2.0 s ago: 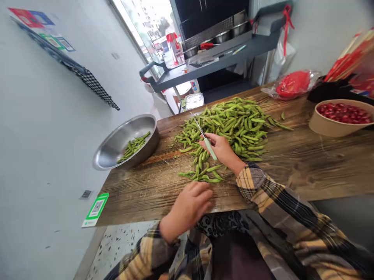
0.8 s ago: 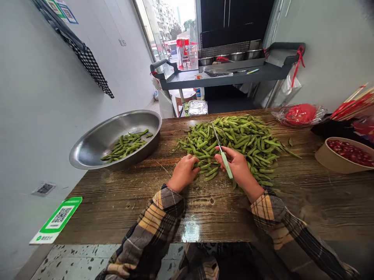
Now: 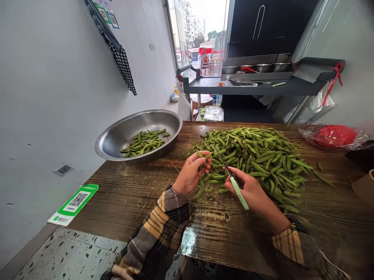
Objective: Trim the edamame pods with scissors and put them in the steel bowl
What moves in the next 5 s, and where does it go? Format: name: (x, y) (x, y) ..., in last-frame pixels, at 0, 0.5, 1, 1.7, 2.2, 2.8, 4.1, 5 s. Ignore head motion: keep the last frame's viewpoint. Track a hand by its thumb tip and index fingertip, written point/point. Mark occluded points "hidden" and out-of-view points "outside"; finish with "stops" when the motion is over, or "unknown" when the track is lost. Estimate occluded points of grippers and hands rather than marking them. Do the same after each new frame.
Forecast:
handful of green edamame pods: (203, 156) (210, 162) (208, 161) (208, 163) (207, 170) (211, 165) (205, 160) (203, 161)
left hand: (207, 160)/(209, 155) (217, 166)/(211, 165) (216, 161)/(216, 166) (217, 165)/(214, 171) (218, 175)/(216, 181) (214, 163)/(215, 169) (214, 162)/(208, 165) (216, 163)/(210, 164)
right hand: (224, 184)/(224, 169) (222, 186)/(222, 173) (222, 185)/(221, 172) (223, 186)/(221, 172) (226, 193)/(220, 173) (226, 184)/(225, 169) (223, 183)/(220, 172) (221, 184)/(221, 169)

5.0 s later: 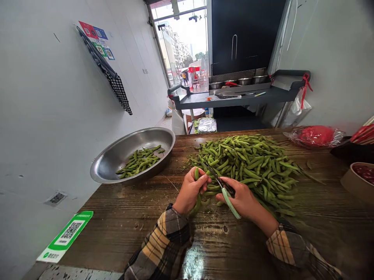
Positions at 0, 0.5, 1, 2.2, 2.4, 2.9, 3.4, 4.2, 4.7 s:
handful of green edamame pods: (197, 174) (202, 175) (196, 177) (200, 169) (205, 171) (208, 173) hidden hidden (199, 168)
left hand: (210, 175)/(205, 176) (211, 176)/(208, 181) (199, 177)/(200, 166) (200, 169)/(196, 171) (204, 171)/(200, 173) (210, 174)/(209, 175) (196, 167)/(193, 169) (201, 181)/(202, 178) (199, 171)/(198, 176)
right hand: (218, 196)/(217, 180) (218, 194)/(216, 181) (218, 192)/(217, 179) (218, 195)/(217, 180) (218, 194)/(218, 180) (219, 190)/(220, 177) (221, 189)/(221, 177) (219, 191)/(219, 179) (221, 188)/(220, 179)

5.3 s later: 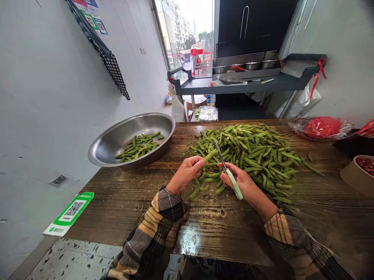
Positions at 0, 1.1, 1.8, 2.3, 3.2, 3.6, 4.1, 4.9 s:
scissors with mint-green handles: (227, 170) (223, 175) (224, 175) (220, 177) (225, 170) (222, 175) (221, 177) (221, 178)
handful of green edamame pods: (208, 157) (205, 162) (201, 158) (197, 158) (190, 180) (195, 158) (197, 165) (199, 165)
left hand: (208, 160)/(205, 167) (211, 164)/(205, 169) (202, 156)/(199, 158) (198, 153)/(198, 158) (198, 184)/(192, 189) (203, 160)/(200, 163) (207, 166)/(203, 172) (207, 167)/(204, 173)
right hand: (219, 175)/(217, 167) (217, 180)/(215, 175) (216, 182)/(215, 171) (214, 183)/(214, 174) (221, 175)/(217, 168) (216, 183)/(212, 172) (215, 183)/(213, 174) (214, 187)/(213, 172)

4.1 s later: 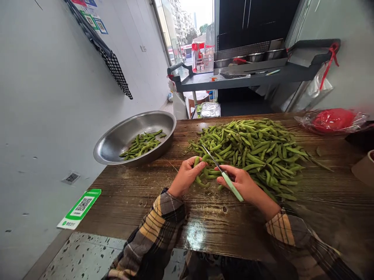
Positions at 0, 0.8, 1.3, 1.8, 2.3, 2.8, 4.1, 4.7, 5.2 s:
handful of green edamame pods: (198, 163) (199, 163) (199, 163) (196, 162) (195, 160) (194, 162) (189, 164) (195, 166) (195, 169)
left hand: (208, 163)/(204, 169) (208, 164)/(205, 170) (208, 164)/(204, 170) (201, 159)/(197, 160) (199, 157)/(196, 160) (196, 155)/(195, 158) (197, 166)/(196, 165) (206, 164)/(203, 163) (206, 165)/(203, 168)
right hand: (216, 180)/(214, 171) (216, 184)/(214, 169) (214, 182)/(213, 173) (215, 178)/(212, 174) (213, 181)/(211, 176) (212, 183)/(210, 181) (215, 180)/(213, 174) (212, 188)/(210, 176) (212, 188)/(212, 174)

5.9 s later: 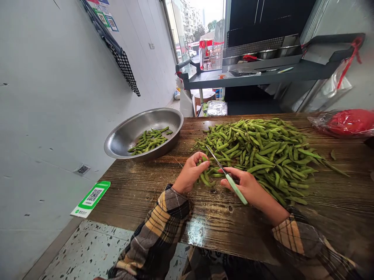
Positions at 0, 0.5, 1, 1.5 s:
scissors with mint-green handles: (226, 175) (225, 177) (226, 177) (236, 166)
handful of green edamame pods: (203, 166) (203, 167) (204, 168) (177, 142)
left hand: (212, 162)/(208, 163) (211, 160)/(206, 160) (211, 160)/(206, 161) (177, 126)/(176, 131)
right hand: (221, 182)/(219, 173) (219, 186)/(218, 173) (219, 183)/(217, 175) (230, 169)/(226, 164)

